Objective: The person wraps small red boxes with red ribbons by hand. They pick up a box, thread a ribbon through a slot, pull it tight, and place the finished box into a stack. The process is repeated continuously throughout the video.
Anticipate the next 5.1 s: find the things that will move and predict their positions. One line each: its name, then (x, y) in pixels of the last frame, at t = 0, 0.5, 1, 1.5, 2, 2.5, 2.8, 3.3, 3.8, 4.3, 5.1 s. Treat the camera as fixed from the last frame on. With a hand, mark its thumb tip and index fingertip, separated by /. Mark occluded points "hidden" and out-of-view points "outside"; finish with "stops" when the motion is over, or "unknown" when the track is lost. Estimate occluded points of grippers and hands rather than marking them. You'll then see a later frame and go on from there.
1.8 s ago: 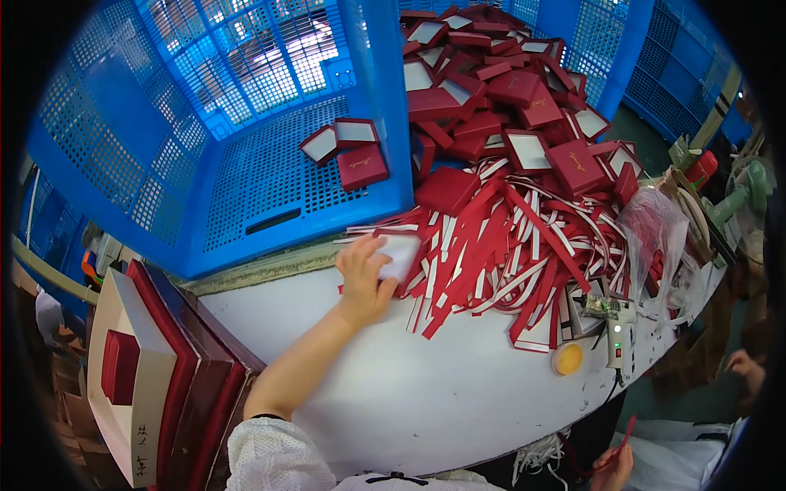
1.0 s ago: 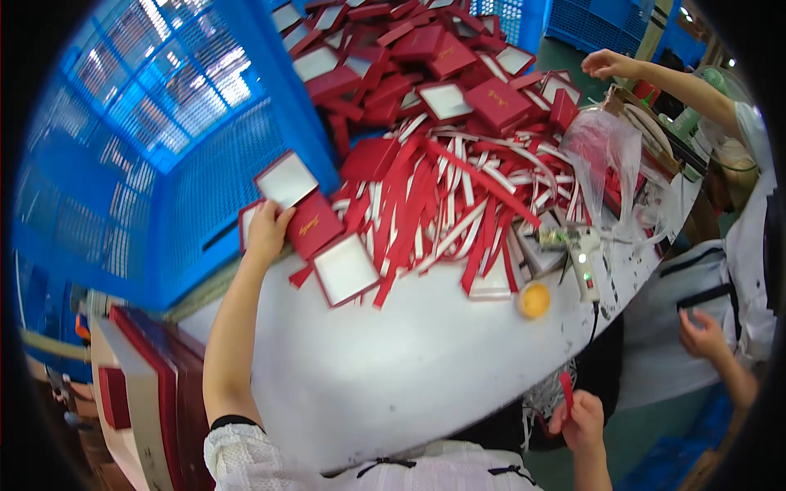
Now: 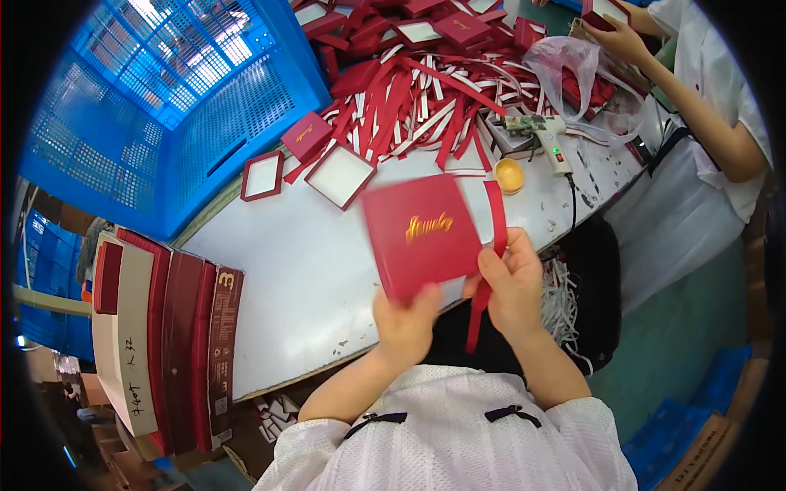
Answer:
red jewelry box lid: (421, 236) (436, 251) (427, 242) (416, 246) (418, 249) (435, 246) (430, 241) (440, 239) (443, 252) (448, 279) (392, 330)
red adhesive ribbon: (491, 260) (469, 291) (463, 284) (448, 279) (438, 276) (445, 270) (438, 264) (448, 267) (484, 291) (477, 289) hidden
left hand: (436, 287)/(419, 247) (394, 256)/(428, 241) (424, 256)/(418, 234) (346, 248)/(367, 236) (366, 264)/(393, 244) (365, 244)/(392, 234) (388, 248)/(419, 234) (373, 241)/(399, 235) (399, 243)/(436, 238) (414, 255)/(448, 244) (404, 331)/(403, 324)
right hand: (484, 249)/(488, 241) (487, 296)/(498, 305) (484, 290)/(493, 297) (510, 275)/(507, 262) (481, 280)/(474, 262) (495, 260)/(489, 245) (480, 272)/(476, 255) (498, 251)/(495, 235) (506, 267)/(511, 244) (498, 254)/(536, 201) (449, 199)/(431, 190)

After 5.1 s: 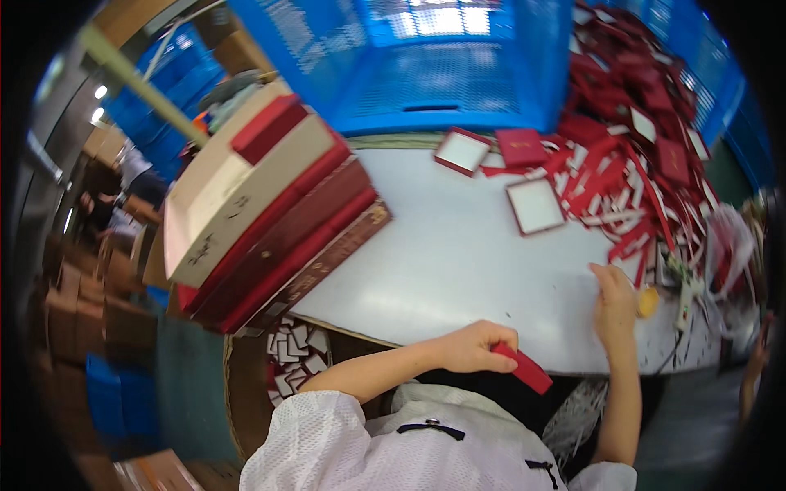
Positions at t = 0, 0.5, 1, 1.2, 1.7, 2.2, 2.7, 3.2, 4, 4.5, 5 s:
red jewelry box lid: (522, 367) (222, 128) hidden hidden hidden hidden hidden hidden hidden hidden hidden
red jewelry box lid: (536, 205) (536, 205) (536, 205) (536, 205) (536, 205) (536, 205) (536, 205) (538, 201) (546, 361) (548, 321) (546, 328)
red adhesive ribbon: hidden (594, 272) (588, 316) (573, 365) (594, 332) (588, 355) (509, 341) (664, 434) (627, 350) (569, 372) (568, 371)
left hand: (509, 367)/(509, 362) (196, 131)/(211, 126) (269, 101)/(275, 95) (548, 314)/(551, 301) (588, 344)/(588, 345) (553, 342)/(562, 341) (466, 302)/(483, 295) (570, 261)/(567, 235) (527, 282)/(573, 323) (563, 358)/(576, 329) (548, 369)/(573, 352)
right hand: (603, 289)/(597, 272) (603, 266)/(603, 263) (598, 288)/(583, 301) (582, 332)/(565, 342) (603, 357)/(615, 344) (640, 384)/(640, 375) (613, 434)/(623, 427) (686, 437)/(672, 433) (592, 374)/(610, 356) (573, 386)/(575, 393) (571, 384)/(576, 396)

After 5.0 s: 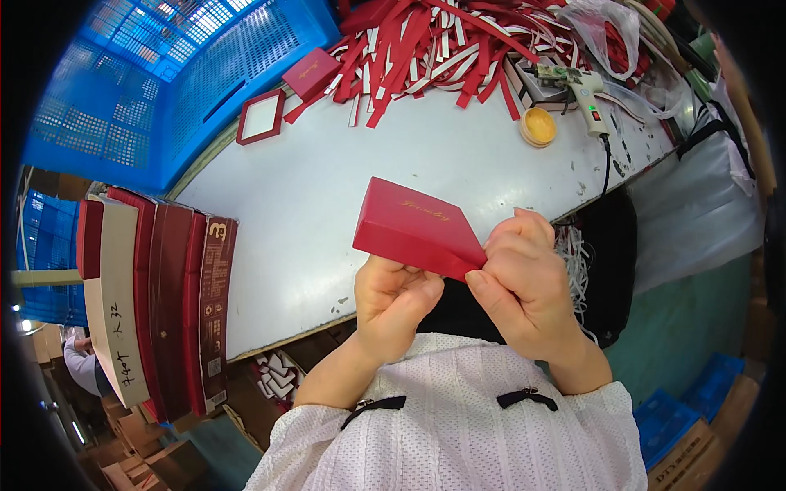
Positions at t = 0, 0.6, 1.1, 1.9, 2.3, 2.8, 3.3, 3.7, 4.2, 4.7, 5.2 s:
red jewelry box lid: (418, 228) (409, 221) (405, 233) (417, 237) (400, 206) (430, 229) (426, 211) (431, 224) (445, 238) (432, 249) (414, 269)
red adhesive ribbon: (457, 268) (454, 257) (458, 245) (459, 254) (450, 238) (452, 248) (454, 240) (455, 249) (488, 258) (466, 253) hidden
left hand: (429, 280)/(441, 244) (419, 246)/(419, 220) (333, 238)/(357, 219) (348, 238)/(369, 218) (372, 217)/(395, 194) (360, 222)/(396, 209) (366, 207)/(397, 199) (365, 218)/(399, 208) (414, 213)/(456, 206) (402, 226)/(436, 212) (397, 268)/(391, 258)
right hand: (473, 279)/(492, 288) (478, 265)/(485, 268) (505, 231)/(492, 210) (510, 234)/(500, 214) (502, 247)/(494, 229) (507, 229)/(499, 210) (516, 233)/(513, 217) (511, 227)/(510, 207) (501, 248)/(513, 228) (503, 229)/(497, 220) (409, 231)/(411, 230)

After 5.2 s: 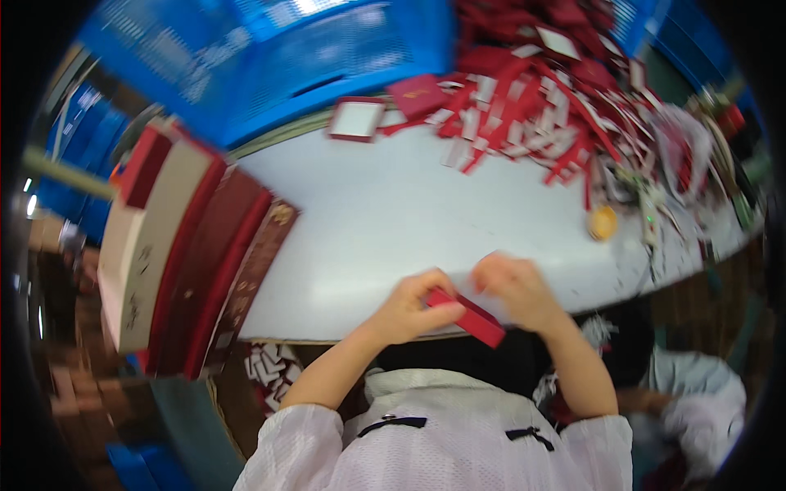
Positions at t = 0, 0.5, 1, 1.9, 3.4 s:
red jewelry box lid: (467, 317) (80, 182) hidden hidden hidden
red adhesive ribbon: hidden (499, 152) (493, 226) (535, 286) (609, 435)
left hand: (455, 312)/(451, 300) (52, 221)/(61, 207) (99, 158)/(111, 147) (527, 295)/(532, 299) (389, 129)/(378, 118)
right hand: (483, 285)/(481, 284) (520, 167)/(516, 150) (497, 205)/(478, 215) (547, 310)/(559, 300) (691, 465)/(668, 470)

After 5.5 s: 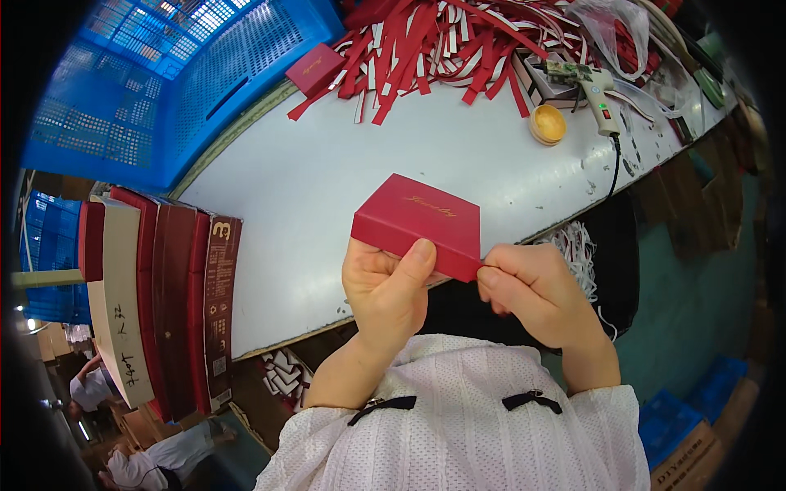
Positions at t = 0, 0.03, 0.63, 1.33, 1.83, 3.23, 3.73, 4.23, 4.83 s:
red jewelry box lid: (418, 225) (417, 225) (422, 229) (439, 228) (434, 215) (432, 224) (433, 227) (439, 243) (403, 253)
red adhesive ribbon: (459, 266) (458, 267) (451, 259) (453, 254) (454, 242) (488, 265) (484, 273) (477, 258) hidden
left hand: (415, 240)/(414, 210) (413, 241)/(415, 211) (350, 240)/(377, 216) (359, 220)/(391, 204) (362, 210)/(392, 199) (377, 215)/(416, 200) (387, 216)/(422, 198) (395, 213)/(439, 202) (416, 250)/(407, 229)
right hand: (486, 281)/(490, 282) (487, 281)/(488, 279) (504, 251)/(494, 226) (510, 238)/(504, 217) (519, 229)/(517, 208) (525, 240)/(531, 209) (505, 256)/(511, 250) (494, 248)/(510, 214) (433, 183)/(428, 176)

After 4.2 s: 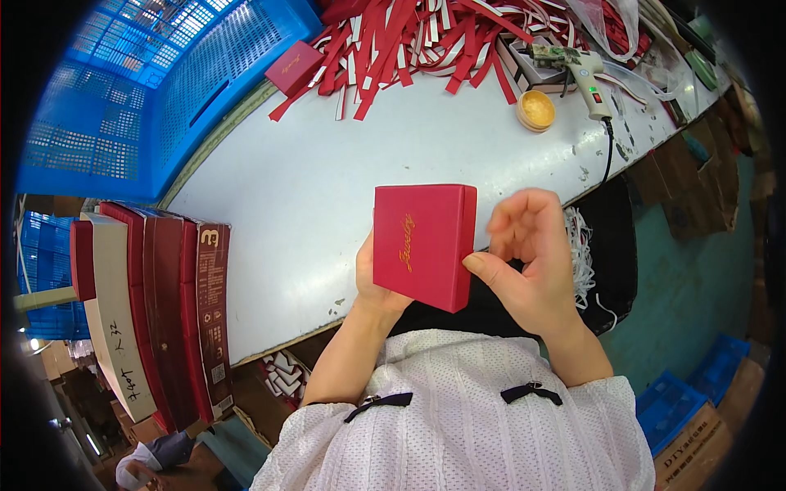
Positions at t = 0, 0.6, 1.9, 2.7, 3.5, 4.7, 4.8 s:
red jewelry box lid: (424, 243) (400, 254) hidden hidden hidden hidden hidden
red adhesive ribbon: hidden hidden (428, 85) (444, 166) (474, 205) (507, 276) (545, 291)
left hand: (379, 212)/(424, 197) (403, 249)/(393, 228) (161, 220)/(140, 189) (418, 128)/(429, 136) (473, 221)/(473, 235) (496, 295)/(512, 285) (493, 293)/(512, 268)
right hand: (483, 245)/(499, 208) (417, 177)/(412, 171) (437, 93)/(438, 88) (478, 208)/(474, 212) (505, 227)/(505, 203) (503, 293)/(534, 242) (542, 291)/(555, 271)

